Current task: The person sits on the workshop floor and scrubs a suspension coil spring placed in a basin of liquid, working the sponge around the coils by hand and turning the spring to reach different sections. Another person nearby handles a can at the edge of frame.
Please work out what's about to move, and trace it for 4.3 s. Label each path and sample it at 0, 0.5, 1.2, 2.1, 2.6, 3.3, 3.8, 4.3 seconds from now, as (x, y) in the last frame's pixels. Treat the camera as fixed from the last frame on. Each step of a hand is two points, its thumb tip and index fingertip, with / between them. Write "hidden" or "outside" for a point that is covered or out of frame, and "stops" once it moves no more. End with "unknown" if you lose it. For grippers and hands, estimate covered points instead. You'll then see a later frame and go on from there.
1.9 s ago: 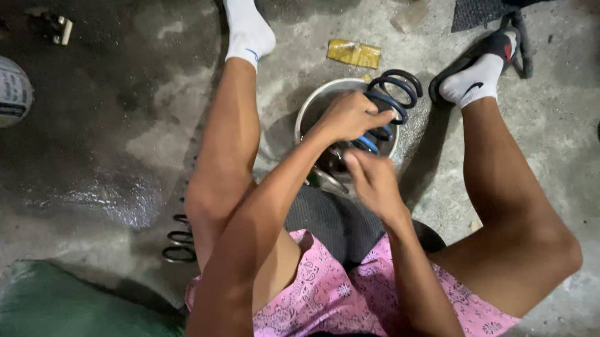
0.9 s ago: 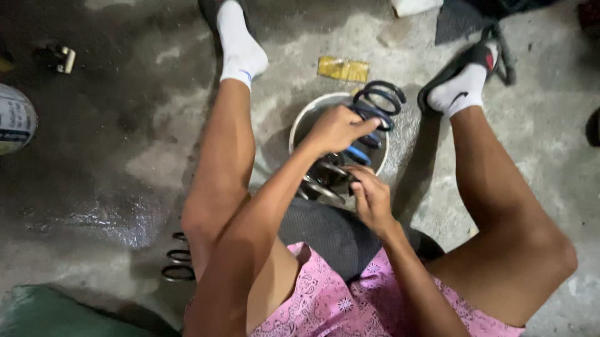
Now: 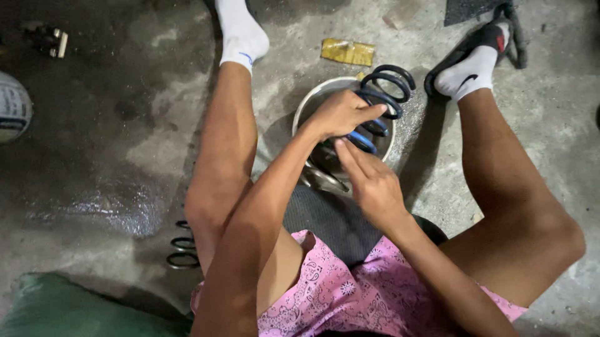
blue and black coil spring: (361, 130) (360, 127) (347, 140) (395, 135) (386, 132) (379, 130) (372, 132) (362, 128)
small black scrubbing pad: (334, 145) (373, 168) (388, 178) (386, 173) (402, 169) (407, 166) (403, 164) (360, 162)
left hand: (382, 110)/(367, 123) (357, 99)/(365, 117) (332, 106)/(337, 118) (383, 167)/(384, 168) (345, 160)/(352, 152) (370, 177)/(347, 170) (344, 167)/(336, 168) (336, 139)/(321, 156)
right hand: (355, 174)/(343, 145) (392, 182)/(379, 160) (402, 191)/(392, 168) (403, 190)/(392, 165) (411, 185)/(409, 159) (408, 182)/(411, 152) (406, 171)/(403, 151) (363, 179)/(368, 159)

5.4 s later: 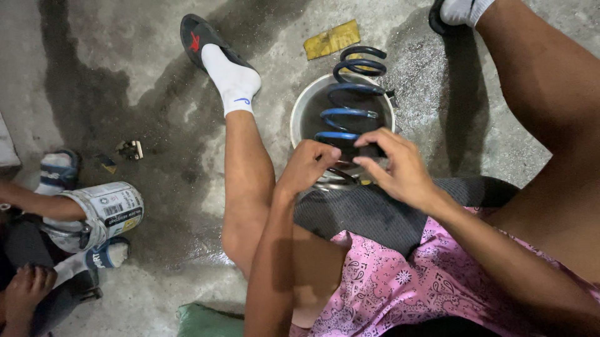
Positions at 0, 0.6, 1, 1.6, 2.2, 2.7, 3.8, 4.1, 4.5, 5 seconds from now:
small black scrubbing pad: (368, 151) (361, 161) (351, 181) (352, 176) (330, 165) (363, 151) (379, 126) (376, 129) (369, 144) (370, 144)
left hand: (339, 152)/(329, 162) (334, 138)/(316, 165) (333, 138)/(322, 167) (306, 127)/(316, 162) (310, 124)/(317, 157) (315, 125)/(317, 162) (331, 126)/(324, 162) (330, 128)/(327, 160) (330, 127)/(323, 161) (326, 128)/(315, 164)
right hand: (358, 160)/(358, 142) (371, 171)/(355, 148) (360, 185)/(342, 165) (376, 181)/(345, 159) (355, 179)/(333, 160) (393, 160)/(368, 148) (402, 143)/(383, 111) (386, 147)/(377, 127) (373, 150)/(375, 142) (399, 145)/(383, 136)

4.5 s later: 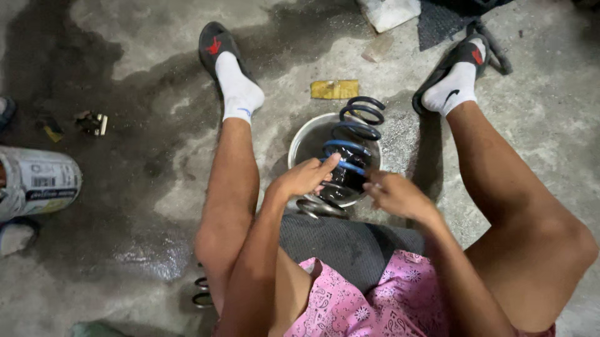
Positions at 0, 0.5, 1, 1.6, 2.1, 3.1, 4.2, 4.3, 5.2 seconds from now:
small black scrubbing pad: (362, 182) (377, 178) (350, 192) (360, 193) (362, 191) (381, 182) (366, 192) (366, 192) (351, 184)
left hand: (336, 158)/(317, 187) (335, 157)/(311, 186) (340, 178)/(315, 193) (340, 188)/(315, 195) (333, 165)/(314, 191) (343, 171)/(319, 187) (335, 151)/(316, 187) (336, 152)/(315, 184) (334, 153)/(329, 192)
right hand: (366, 187)/(366, 181) (402, 184)/(388, 174) (353, 200)/(350, 178) (354, 197)/(354, 183) (349, 191)/(353, 180) (371, 181)/(377, 184) (350, 192)/(355, 194) (350, 190)/(358, 194) (337, 185)/(352, 190)

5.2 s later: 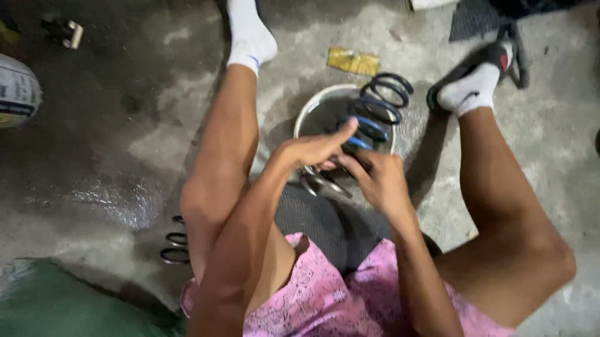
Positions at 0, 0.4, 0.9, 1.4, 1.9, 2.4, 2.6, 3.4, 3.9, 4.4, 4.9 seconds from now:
small black scrubbing pad: (360, 162) (372, 173) (369, 176) (350, 167) (369, 177) (371, 182) (365, 178) (357, 179) (361, 177) (377, 188) (367, 180)
left hand: (351, 125)/(333, 166) (351, 128)/(320, 161) (353, 142)/(321, 164) (345, 132)/(333, 164) (348, 133)/(332, 169) (352, 136)/(318, 167) (355, 139)/(322, 169) (355, 144)/(326, 176) (357, 145)/(336, 179) (358, 144)/(324, 172) (356, 142)/(334, 179)
right hand: (346, 160)/(359, 169) (358, 168)/(365, 178) (360, 173)/(368, 183) (341, 168)/(349, 169) (351, 174)/(358, 177) (357, 182)/(359, 174) (348, 178)/(364, 179) (340, 175)/(363, 179) (343, 177)/(364, 176) (358, 185)/(363, 173) (351, 184)/(361, 174)

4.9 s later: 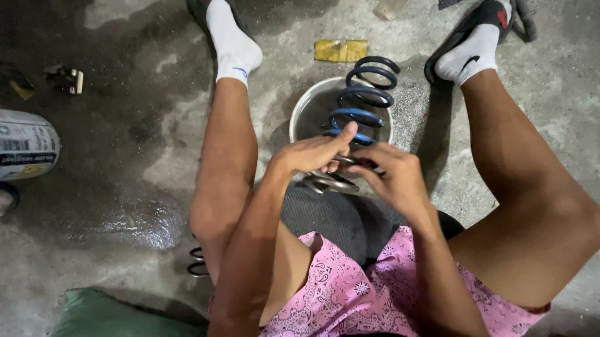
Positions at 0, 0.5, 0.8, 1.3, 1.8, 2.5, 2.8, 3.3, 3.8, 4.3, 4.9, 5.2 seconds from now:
small black scrubbing pad: (366, 164) (352, 156) (406, 157) (392, 154) (378, 143) (384, 158) (387, 158) (366, 153) (378, 163) (369, 167) (383, 167) (392, 157)
left hand: (349, 127)/(337, 168) (342, 127)/(354, 156) (347, 151)/(337, 156) (378, 153)/(379, 139) (363, 142)/(361, 134) (346, 163)/(345, 153) (342, 160)/(339, 156) (339, 166)/(337, 157) (334, 166)/(332, 155) (330, 165)/(323, 157) (334, 165)/(323, 162) (332, 165)/(321, 164)
right hand: (350, 171)/(359, 159) (335, 166)/(359, 156) (385, 156)/(399, 155) (377, 152)/(379, 148) (381, 149)/(400, 121) (381, 164)/(375, 153) (377, 169)/(374, 151) (355, 167)/(356, 151) (375, 180)/(364, 150) (378, 186)/(359, 150) (388, 179)/(374, 158) (400, 167)/(385, 148)

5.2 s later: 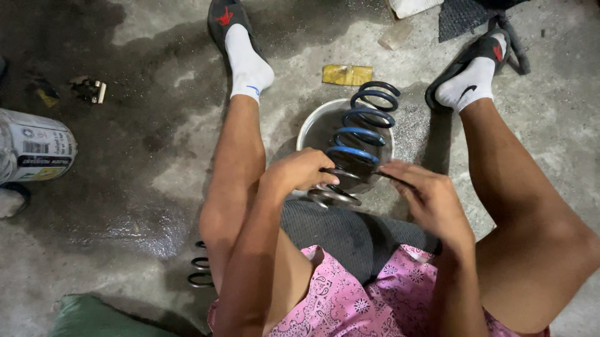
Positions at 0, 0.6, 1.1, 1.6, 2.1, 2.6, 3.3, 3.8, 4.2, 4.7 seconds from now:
small black scrubbing pad: (390, 177) (351, 175) (376, 184) (375, 190) (365, 182) (374, 187) (363, 181) (388, 186) (385, 181) (389, 187)
left hand: (335, 183)/(324, 181) (327, 174)/(330, 173) (326, 173)/(330, 170) (325, 172)/(329, 171) (328, 172)/(329, 171) (324, 174)/(324, 176) (334, 173)/(333, 172) (328, 178)/(336, 172) (330, 178)/(338, 169) (348, 184)/(350, 174)
right hand: (396, 186)/(383, 169) (361, 188)/(346, 164) (375, 190)/(364, 169) (393, 209)/(371, 173) (386, 210)/(367, 170) (387, 200)/(372, 173) (382, 200)/(365, 170) (387, 196)/(382, 168) (381, 194)/(390, 157) (379, 197)/(388, 154)

